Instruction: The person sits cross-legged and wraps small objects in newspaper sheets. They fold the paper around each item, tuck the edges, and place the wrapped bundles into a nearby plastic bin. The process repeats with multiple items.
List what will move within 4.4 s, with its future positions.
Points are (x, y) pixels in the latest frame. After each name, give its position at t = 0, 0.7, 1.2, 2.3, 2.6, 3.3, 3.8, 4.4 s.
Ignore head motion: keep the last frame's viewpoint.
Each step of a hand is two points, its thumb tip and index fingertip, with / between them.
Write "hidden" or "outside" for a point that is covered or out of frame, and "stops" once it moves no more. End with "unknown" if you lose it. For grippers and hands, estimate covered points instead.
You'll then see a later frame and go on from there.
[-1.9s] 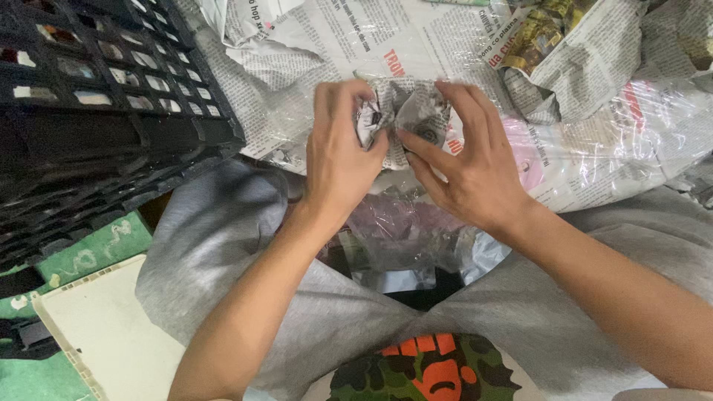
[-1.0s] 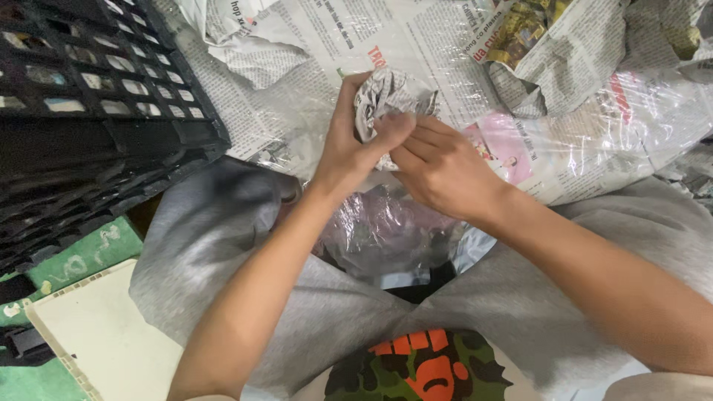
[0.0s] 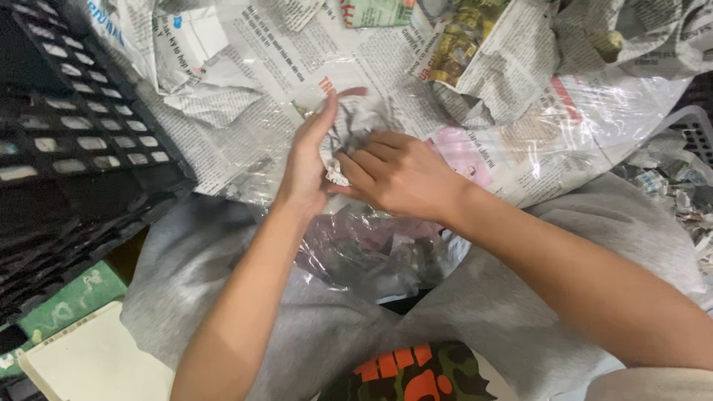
small newspaper-wrapped bundle: (356, 134) (362, 125) (359, 129) (362, 121) (360, 124) (358, 126) (407, 163) (377, 167)
crumpled newspaper scrap: (299, 11) (299, 11) (299, 11) (299, 11) (299, 11) (267, 2) (350, 98) (377, 140)
left hand: (325, 100)/(357, 99) (343, 125)/(347, 94) (347, 133)/(332, 86) (380, 190)/(376, 163) (377, 188)/(373, 161) (381, 191)/(376, 148) (346, 146)/(315, 62) (361, 153)/(380, 110)
right hand: (341, 191)/(348, 159) (352, 190)/(360, 161) (351, 184)/(355, 154) outside outside (312, 7)/outside (413, 124)/(379, 95) (399, 127)/(397, 113)

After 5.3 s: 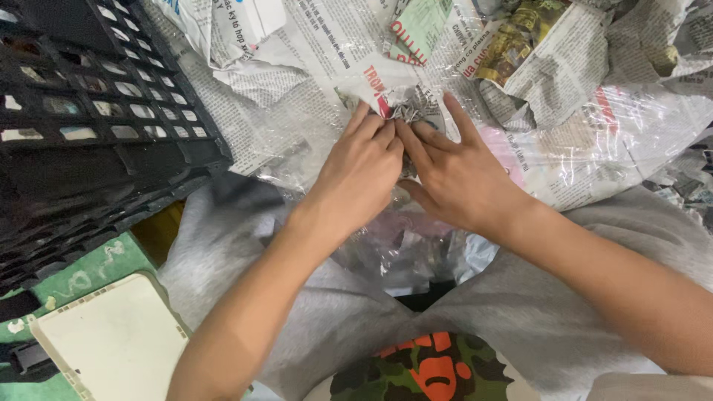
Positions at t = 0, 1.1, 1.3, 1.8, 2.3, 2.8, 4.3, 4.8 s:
left hand: (387, 169)/(391, 143) (379, 172)/(387, 142) (379, 172)/(390, 138) (381, 173)/(406, 152) (384, 167)/(405, 148) (378, 180)/(407, 163) (420, 167)/(441, 139) (407, 172)/(427, 151)
right hand: (408, 188)/(405, 122) (430, 169)/(408, 139) (426, 169)/(411, 141) (448, 166)/(421, 147) (438, 163)/(423, 137) (446, 177)/(425, 155) (548, 109)/(554, 77) (562, 106)/(569, 79)

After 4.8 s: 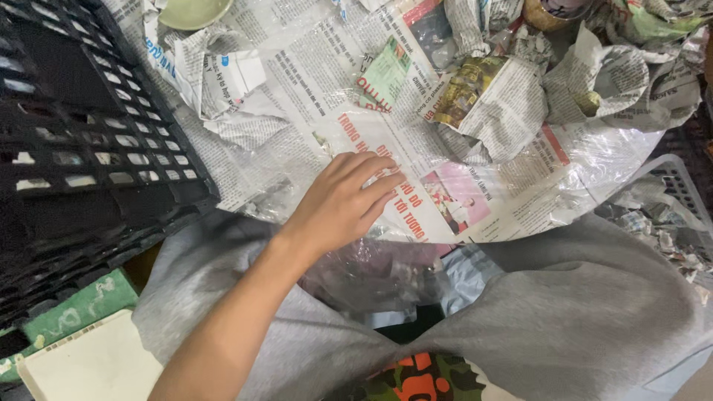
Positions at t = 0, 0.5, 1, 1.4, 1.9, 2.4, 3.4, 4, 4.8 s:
newspaper piece with green patch and bold headline: (383, 75) (383, 75) (383, 75) (383, 65) (378, 91) (397, 156) (365, 138) (367, 127) (366, 169)
left hand: (384, 199)/(400, 180) (384, 202)/(398, 182) (369, 200)/(380, 189) (364, 203)/(376, 187) (381, 164)/(344, 101) (392, 156)/(383, 117) (343, 130)/(346, 126) (301, 106)/(301, 84) (323, 188)/(337, 145)
right hand: (521, 134)/(523, 110) (541, 132)/(548, 111) (368, 145)/(368, 129) (364, 124)/(356, 83) (395, 148)/(381, 108) (418, 155)/(412, 134) (439, 137)/(418, 116) (421, 129)/(420, 110) (445, 138)/(440, 103)

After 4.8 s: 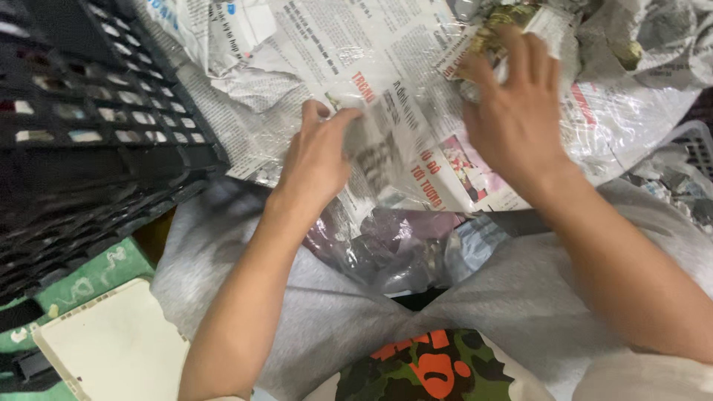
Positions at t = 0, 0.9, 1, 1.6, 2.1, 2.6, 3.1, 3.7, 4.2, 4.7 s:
newspaper piece with green patch and bold headline: (384, 139) (373, 124) (379, 108) (392, 113) (427, 136) (405, 158) (441, 152) (421, 144) (390, 107) (396, 103)
crumpled newspaper sheet with blue print: (228, 39) (228, 39) (228, 39) (241, 59) (317, 71) (338, 73) (332, 94) (339, 102) (369, 128) (381, 139)
left hand: (338, 159)/(355, 112) (377, 121)/(361, 74) (373, 114)/(355, 65) (258, 39)/(218, 22) (320, 68)/(261, 4) (314, 60)/(305, 22) (283, 73)/(264, 17) (383, 137)/(368, 71) (384, 191)/(411, 167) (389, 181)/(407, 169)
right hand: (471, 106)/(470, 66) (378, 196)/(387, 122) (383, 175)/(397, 97) (423, 95)/(411, 83) (443, 100)/(436, 92) (422, 116)/(417, 115) (455, 129)/(456, 120) (436, 117)/(445, 112) (435, 72)/(413, 71) (412, 128)/(412, 57)

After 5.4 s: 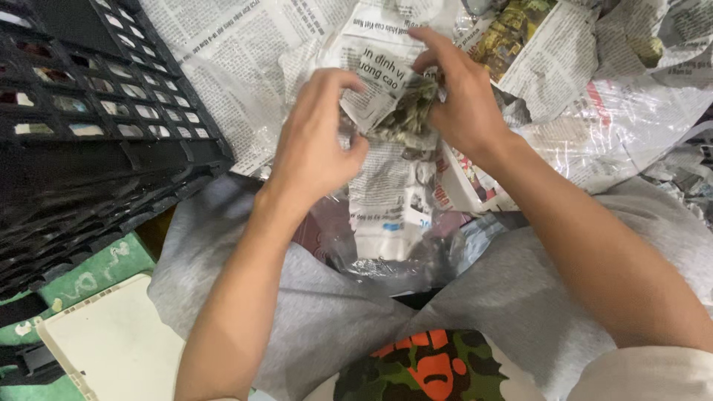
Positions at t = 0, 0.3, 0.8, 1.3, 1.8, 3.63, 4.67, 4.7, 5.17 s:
newspaper piece with green patch and bold headline: (390, 89) (389, 96) (390, 99) (389, 91) (390, 97) (388, 120) (392, 111) stops
left hand: (357, 134)/(354, 87) (377, 147)/(379, 95) (388, 161)/(383, 162) (400, 188)/(432, 117) (419, 200)/(394, 173) (389, 200)/(417, 115) (379, 175)/(392, 132) (379, 175)/(388, 136) (380, 173)/(386, 145)
right hand: (440, 99)/(414, 32) (420, 76)/(429, 20) (443, 58)/(431, 61) (452, 51)/(433, 46) (419, 77)/(431, 43) outside (392, 168)/(393, 144) (395, 159)/(397, 137) (468, 37)/(477, 20)

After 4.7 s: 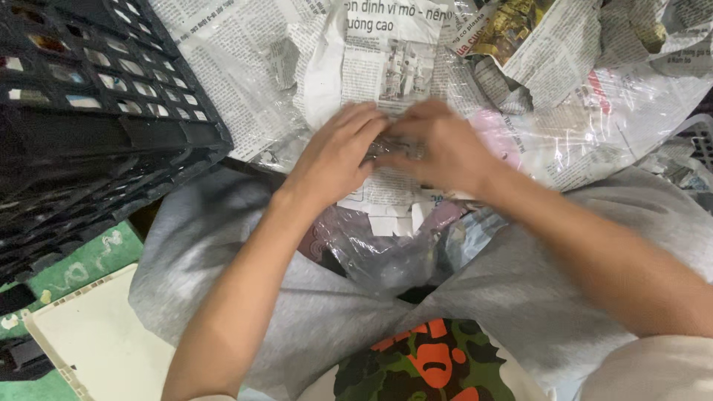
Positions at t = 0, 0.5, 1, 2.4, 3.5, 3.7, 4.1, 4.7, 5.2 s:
newspaper piece with green patch and bold headline: (392, 89) (392, 89) (392, 89) (381, 77) (409, 112) (410, 115) (420, 124) (420, 240) (436, 259)
crumpled newspaper sheet with blue print: (340, 95) (340, 95) (340, 95) (334, 79) (367, 127) (365, 131) (368, 152) (382, 306) (391, 311)
left hand: (375, 165)/(385, 125) (376, 163)/(383, 134) (379, 164)/(379, 136) (373, 159)/(378, 144) (379, 141)/(342, 111) (370, 147)/(338, 144) (388, 181)/(371, 168) (339, 212)/(384, 197) (375, 226)/(401, 215)
right hand: (391, 148)/(393, 127) (464, 25)/(473, 7) unknown

